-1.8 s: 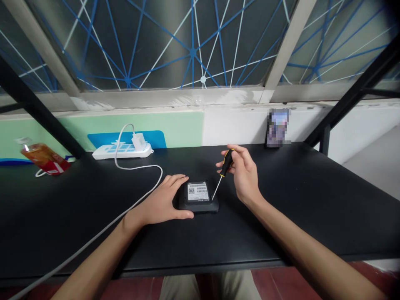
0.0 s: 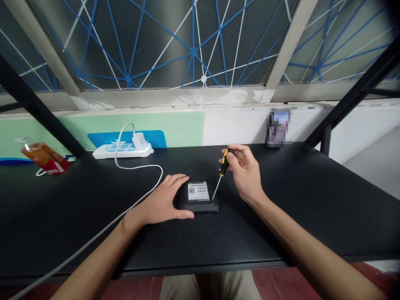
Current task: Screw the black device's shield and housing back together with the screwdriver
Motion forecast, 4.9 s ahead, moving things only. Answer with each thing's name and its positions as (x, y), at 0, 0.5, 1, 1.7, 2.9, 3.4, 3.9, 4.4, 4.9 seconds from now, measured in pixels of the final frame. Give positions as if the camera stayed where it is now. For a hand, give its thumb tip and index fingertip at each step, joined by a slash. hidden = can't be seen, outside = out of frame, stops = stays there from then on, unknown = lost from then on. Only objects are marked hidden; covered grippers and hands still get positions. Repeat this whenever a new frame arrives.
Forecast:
black and yellow screwdriver: (223, 169) (222, 168) (226, 166) (213, 171) (208, 173) stops
right hand: (227, 153)/(228, 148) (220, 158)/(225, 146) (224, 156)/(230, 142) (214, 165)/(225, 155) (217, 165)/(219, 155) (215, 167)/(218, 153) (213, 169)/(217, 154) stops

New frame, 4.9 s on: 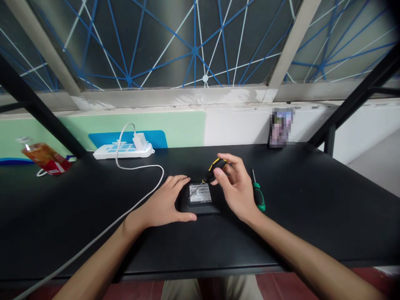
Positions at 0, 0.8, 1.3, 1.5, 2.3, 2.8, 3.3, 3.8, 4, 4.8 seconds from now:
black and yellow screwdriver: (211, 175) (210, 173) (212, 169) (227, 162) (226, 176) (224, 176) (226, 180) stops
green and black screwdriver: (258, 190) (258, 190) (258, 190) (258, 190) (258, 190) (258, 190) (258, 190) (263, 172) (251, 153) (243, 180)
right hand: (215, 170)/(217, 156) (214, 171)/(219, 157) (216, 166)/(226, 148) (225, 155)/(232, 141) (223, 173)/(222, 163) (221, 169)/(227, 158) (244, 187)/(252, 173) (260, 177)/(266, 166) (256, 159)/(260, 151) (252, 167)/(250, 155)

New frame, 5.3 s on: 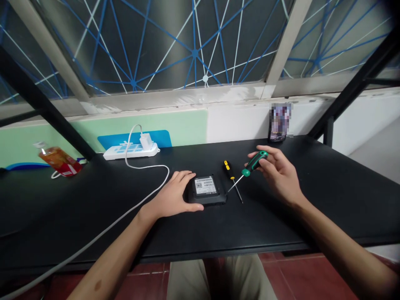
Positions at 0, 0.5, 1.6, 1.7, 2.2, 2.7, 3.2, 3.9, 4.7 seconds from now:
green and black screwdriver: (249, 169) (250, 169) (248, 176) (252, 179) (257, 185) (247, 165) (248, 166) (249, 165) (240, 160)
right hand: (258, 159)/(257, 148) (262, 164)/(262, 150) (262, 177)/(263, 163) (267, 180)/(270, 167) (273, 184)/(273, 176) (262, 163)/(263, 153) (262, 163)/(261, 153) (263, 163)/(263, 153) (249, 158)/(249, 150)

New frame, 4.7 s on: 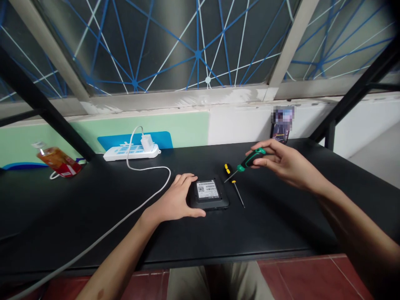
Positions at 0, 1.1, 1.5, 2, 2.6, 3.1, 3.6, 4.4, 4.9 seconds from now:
green and black screwdriver: (244, 164) (256, 177) stops
left hand: (204, 215)/(200, 179) (206, 214)/(200, 176) (205, 215)/(198, 175) (207, 216)/(200, 174) (206, 214)/(199, 173) (204, 217)/(199, 174) (204, 219)/(203, 177) (205, 228)/(200, 172) (203, 223)/(198, 174)
right hand: (253, 163)/(253, 153) (252, 183)/(260, 180) (212, 172)/(218, 170) (208, 172)/(215, 175) (201, 169)/(213, 172) (196, 165)/(212, 177) (198, 165)/(211, 177) (219, 219)/(207, 171) (216, 220)/(205, 173)

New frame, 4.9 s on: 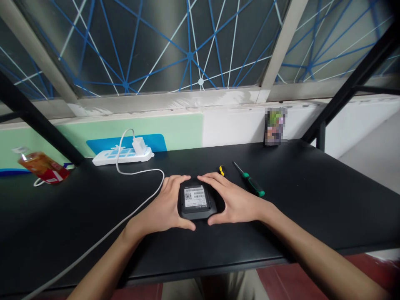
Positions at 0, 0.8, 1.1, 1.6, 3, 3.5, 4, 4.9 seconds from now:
black housing cover with white label and metal shield: (197, 199) (196, 197) (197, 197) (199, 194) (203, 188) (205, 188) (206, 187) (200, 175)
left hand: (197, 229)/(191, 178) (192, 219)/(186, 177) (194, 219)/(188, 177) (196, 218)/(187, 172) (155, 234)/(166, 179) (207, 214)/(205, 168) (209, 210)/(212, 167) (204, 196)/(208, 159)
right hand: (210, 226)/(198, 177) (209, 224)/(198, 178) (209, 226)/(198, 177) (210, 220)/(201, 171) (212, 208)/(208, 165) (212, 210)/(208, 165) (210, 211)/(207, 163) (205, 206)/(204, 153)

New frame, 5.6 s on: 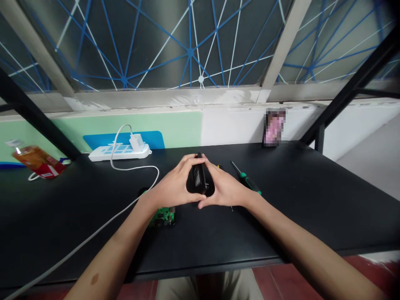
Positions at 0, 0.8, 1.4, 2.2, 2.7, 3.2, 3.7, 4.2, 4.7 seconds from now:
black housing cover with white label and metal shield: (199, 177) (198, 172) (198, 172) (198, 174) (202, 169) (204, 169) (204, 169) (205, 168) (199, 176)
left hand: (204, 198)/(205, 160) (204, 197)/(195, 158) (196, 189)/(190, 158) (193, 188)/(190, 161) (187, 175)/(189, 161) (187, 176)/(190, 160) (187, 177)/(188, 158) (187, 175)/(188, 159) (193, 189)/(190, 158)
right hand: (200, 209)/(202, 153) (201, 204)/(204, 151) (200, 195)/(207, 151) (201, 194)/(208, 151) (199, 185)/(216, 153) (201, 185)/(219, 153) (202, 185)/(217, 151) (204, 184)/(217, 151) (205, 193)/(211, 151)

